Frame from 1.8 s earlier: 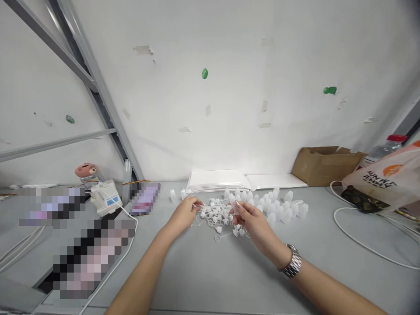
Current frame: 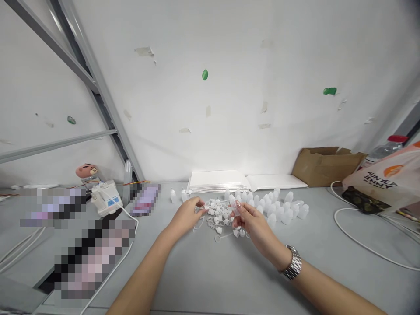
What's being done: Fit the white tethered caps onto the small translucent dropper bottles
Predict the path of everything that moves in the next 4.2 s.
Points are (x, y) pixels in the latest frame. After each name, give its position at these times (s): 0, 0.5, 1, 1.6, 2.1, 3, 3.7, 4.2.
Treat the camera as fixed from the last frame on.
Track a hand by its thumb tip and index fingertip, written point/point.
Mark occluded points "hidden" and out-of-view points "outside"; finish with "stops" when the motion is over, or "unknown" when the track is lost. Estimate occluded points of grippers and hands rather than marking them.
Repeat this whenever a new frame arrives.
small translucent dropper bottle: (234, 203) (234, 203) (233, 204) (228, 207) (227, 215) (229, 218) (231, 217) (232, 215)
white tethered cap: (205, 207) (204, 203) (202, 204) (204, 195) (219, 207) (221, 211) (223, 207) (224, 206)
black smartphone: (98, 259) (98, 259) (98, 259) (98, 259) (98, 259) (98, 259) (100, 254) (104, 250)
left hand: (207, 208)/(206, 207) (205, 204)/(211, 198) (203, 206)/(206, 204) (208, 196)/(206, 194) (223, 209)/(219, 205) (225, 210)/(223, 202) (109, 252)/(70, 244) (113, 249)/(84, 240)
right hand: (238, 201)/(234, 211) (237, 202)/(234, 212) (237, 202)/(234, 212) (231, 208)/(228, 212) (226, 214)/(224, 217) (228, 211)/(228, 221) (232, 208)/(229, 214) (232, 208)/(228, 211)

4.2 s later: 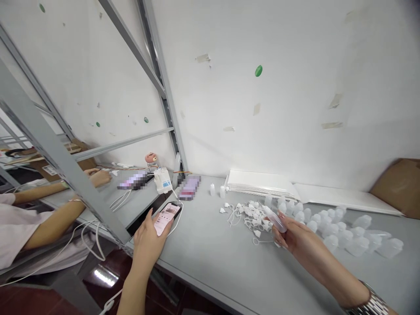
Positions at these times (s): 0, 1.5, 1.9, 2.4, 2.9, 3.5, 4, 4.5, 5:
small translucent dropper bottle: (277, 222) (274, 219) (278, 220) (277, 223) (273, 216) (275, 213) (273, 217) (273, 220) (270, 217)
left hand: (169, 220)/(152, 208) (267, 205)/(267, 205) (269, 208)/(270, 208) (271, 210)/(273, 211) (268, 209)/(268, 207) (265, 205)/(266, 206) (265, 205)/(268, 207) (269, 206)/(269, 206) (265, 205)/(265, 204)
right hand: (278, 215)/(271, 216) (277, 213)/(271, 221) (275, 220)/(273, 218) (279, 213)/(274, 229) (278, 215)/(277, 222) (282, 212)/(275, 223) (274, 218)/(274, 224) (278, 216)/(272, 230) (272, 219)/(273, 226)

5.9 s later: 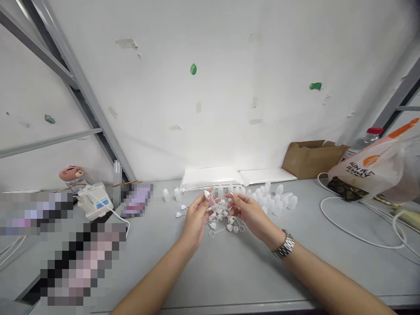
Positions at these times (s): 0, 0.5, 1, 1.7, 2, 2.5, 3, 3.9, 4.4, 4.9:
small translucent dropper bottle: (213, 202) (220, 211) stops
white tethered cap: (207, 194) (218, 199) (225, 203) stops
left hand: (211, 197)/(211, 188) (220, 202)/(225, 196) (228, 209)/(228, 199) (226, 210)/(227, 198) (226, 209)/(227, 197) (225, 209)/(226, 198) (225, 210)/(227, 198) (224, 210)/(226, 200) (223, 211)/(228, 204) (226, 210)/(230, 203)
right hand: (231, 194)/(226, 198) (234, 193)/(231, 194) (236, 192)/(236, 195) (233, 196)/(233, 199) (233, 197)/(233, 200) (233, 196)/(234, 200) (233, 198)/(232, 199) (230, 198)/(230, 201) (228, 199)/(228, 204) (230, 197)/(229, 199)

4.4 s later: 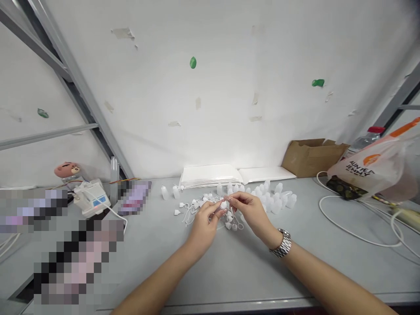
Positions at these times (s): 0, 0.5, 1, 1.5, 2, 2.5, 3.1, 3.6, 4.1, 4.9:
small translucent dropper bottle: (222, 210) (222, 208) (177, 182) (156, 197) (156, 200) (157, 204) stops
white tethered cap: (224, 205) (226, 204) (179, 175) (172, 182) (164, 190) (156, 199) stops
small translucent dropper bottle: hidden hidden hidden hidden hidden (245, 204) (236, 201) (229, 200) (222, 199) (223, 194)
white tethered cap: hidden hidden hidden hidden hidden hidden hidden (196, 205) (191, 192) (194, 187)
left hand: (223, 209)/(228, 202) (225, 208)/(229, 201) (178, 184)/(179, 173) (160, 199)/(150, 187) (170, 199)/(148, 185) (200, 203)/(200, 200) (205, 210)/(204, 203) (203, 205)/(202, 208) (195, 188)/(194, 193) (193, 186)/(193, 189)
right hand: (227, 197)/(227, 202) (230, 195)/(228, 197) (231, 193)/(229, 186) (227, 195)/(228, 191) (235, 188)/(233, 187) (242, 206)/(245, 206) (229, 196)/(236, 198) (230, 193)/(233, 196) (221, 203)/(219, 210) (227, 195)/(225, 204)

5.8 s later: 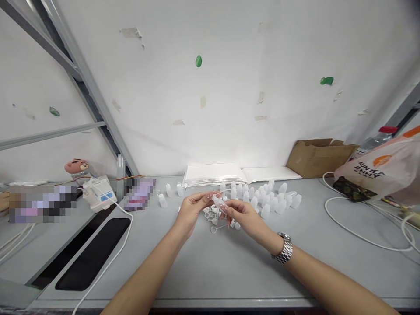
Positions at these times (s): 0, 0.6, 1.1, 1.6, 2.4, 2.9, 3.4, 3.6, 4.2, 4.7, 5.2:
small translucent dropper bottle: (220, 204) (222, 204) (223, 203) (223, 203) (225, 202) (228, 198) (227, 199) (227, 200) (225, 202) (219, 204) (219, 205)
white tethered cap: (214, 199) (217, 199) (218, 198) (219, 198) (215, 201) (204, 207) hidden hidden hidden hidden hidden
white tethered cap: hidden hidden hidden hidden hidden hidden hidden (206, 208) (208, 205) (212, 196) (213, 196)
left hand: (213, 193)/(217, 193) (217, 197)/(220, 195) (216, 197)/(219, 197) (217, 196)/(219, 197) (217, 194)/(229, 196) (207, 210)/(209, 208) (204, 211)/(207, 210) (205, 208)/(208, 207) (208, 207)/(212, 206) (209, 195)/(209, 193) (211, 194)/(213, 190)
right hand: (222, 205)/(219, 213) (223, 204)/(220, 211) (222, 204)/(220, 209) (223, 205)/(221, 210) (230, 200)/(227, 215) (233, 195)/(227, 205) (232, 197)/(225, 206) (230, 198)/(225, 208) (229, 199)/(227, 210) (220, 206)/(221, 216) (220, 208)/(221, 216)

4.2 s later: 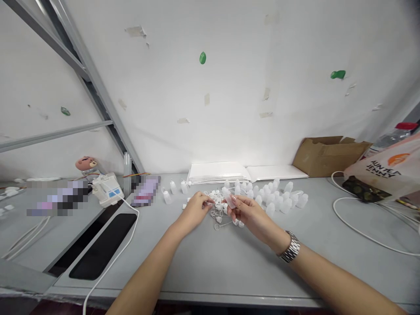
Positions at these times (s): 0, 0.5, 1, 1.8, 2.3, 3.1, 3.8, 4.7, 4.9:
white tethered cap: (211, 203) (216, 193) (217, 194) (220, 198) (219, 197) (220, 198) (218, 197) (223, 201) (222, 196)
left hand: (212, 204)/(215, 203) (213, 192)/(213, 191) (215, 192)/(217, 187) (218, 194)/(219, 192) (218, 194)/(220, 192) (220, 197)/(220, 189) (220, 196)/(220, 192) (227, 203)/(226, 193) (223, 198)/(221, 190)
right hand: (232, 197)/(231, 208) (224, 204)/(225, 213) (224, 206)/(224, 213) (225, 204)/(225, 209) (226, 205)/(227, 212) (226, 206)/(229, 214) (232, 197)/(230, 210) (239, 192)/(233, 201) (233, 197)/(232, 202)

